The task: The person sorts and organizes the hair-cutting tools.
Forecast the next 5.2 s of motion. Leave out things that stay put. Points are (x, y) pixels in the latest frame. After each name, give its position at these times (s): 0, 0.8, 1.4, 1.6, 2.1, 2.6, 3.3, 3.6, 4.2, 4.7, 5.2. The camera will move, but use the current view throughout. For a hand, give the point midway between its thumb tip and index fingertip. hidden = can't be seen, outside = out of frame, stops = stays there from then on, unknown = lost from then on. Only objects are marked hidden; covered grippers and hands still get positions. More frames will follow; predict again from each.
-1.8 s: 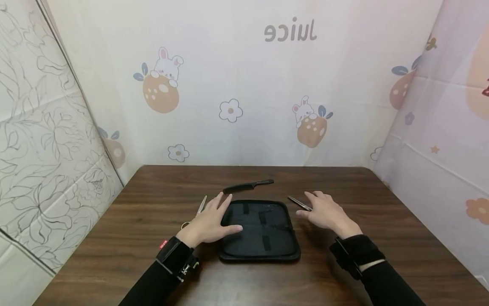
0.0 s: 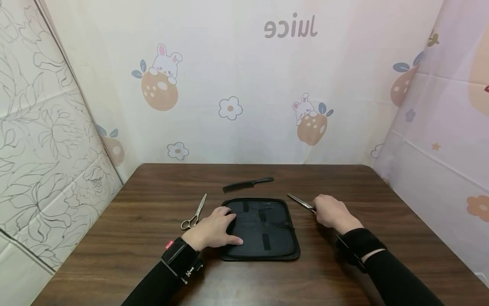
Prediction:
silver thinning scissors: (309, 207) (308, 208) (305, 204) (302, 205) (292, 205) (283, 203) (271, 198) (270, 198) (269, 200) (264, 199) (261, 200)
left hand: (246, 229) (246, 230) (246, 230) (246, 230) (247, 231) (245, 230) (242, 223) (242, 222) (248, 211) (255, 201) (258, 194)
right hand: (324, 216) (325, 217) (318, 214) (315, 214) (306, 213) (296, 211) (283, 205) (282, 206) (280, 207) (274, 206) (270, 206)

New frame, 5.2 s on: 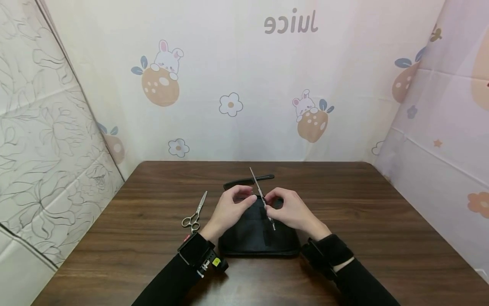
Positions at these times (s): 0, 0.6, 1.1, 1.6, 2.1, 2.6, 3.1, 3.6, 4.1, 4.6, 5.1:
silver thinning scissors: (264, 200) (255, 201) (251, 201) (250, 201) (247, 200) (244, 198) (239, 194) (235, 190) stops
left hand: (261, 194) (258, 190) (255, 190) (256, 190) (254, 187) (251, 185) (247, 181) (243, 177) (244, 179) stops
right hand: (273, 206) (265, 209) (261, 209) (259, 209) (259, 207) (272, 208) (278, 213) (281, 221) stops

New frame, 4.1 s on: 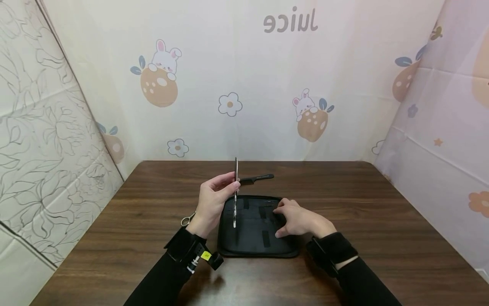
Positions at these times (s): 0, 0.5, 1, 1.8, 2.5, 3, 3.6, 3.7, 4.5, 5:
silver thinning scissors: (235, 193) (235, 192) (234, 191) (232, 185) (232, 182) (234, 182) (233, 189) (233, 190) (233, 195) (232, 196)
left hand: (245, 180) (246, 180) (248, 180) (248, 179) (245, 182) (244, 183) (241, 191) (240, 193) (237, 196) (235, 199)

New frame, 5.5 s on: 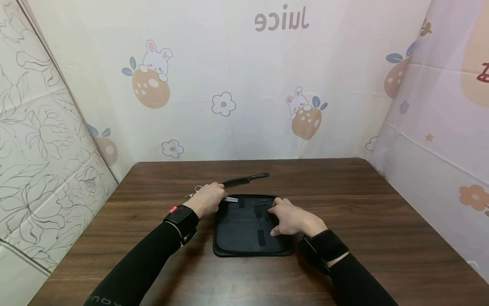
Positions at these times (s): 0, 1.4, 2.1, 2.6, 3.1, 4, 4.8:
silver thinning scissors: (225, 199) (228, 201) (230, 202) (232, 201) (234, 201) stops
left hand: (228, 202) (232, 203) (234, 203) (236, 204) (238, 202) stops

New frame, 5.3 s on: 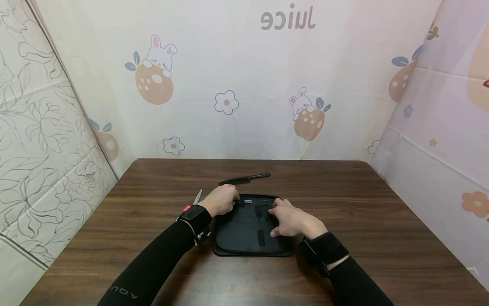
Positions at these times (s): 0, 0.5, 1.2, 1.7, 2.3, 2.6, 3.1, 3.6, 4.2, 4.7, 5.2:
left hand: (243, 202) (241, 203) (232, 204) (233, 204) (236, 204) (236, 204) (236, 203) (238, 204) stops

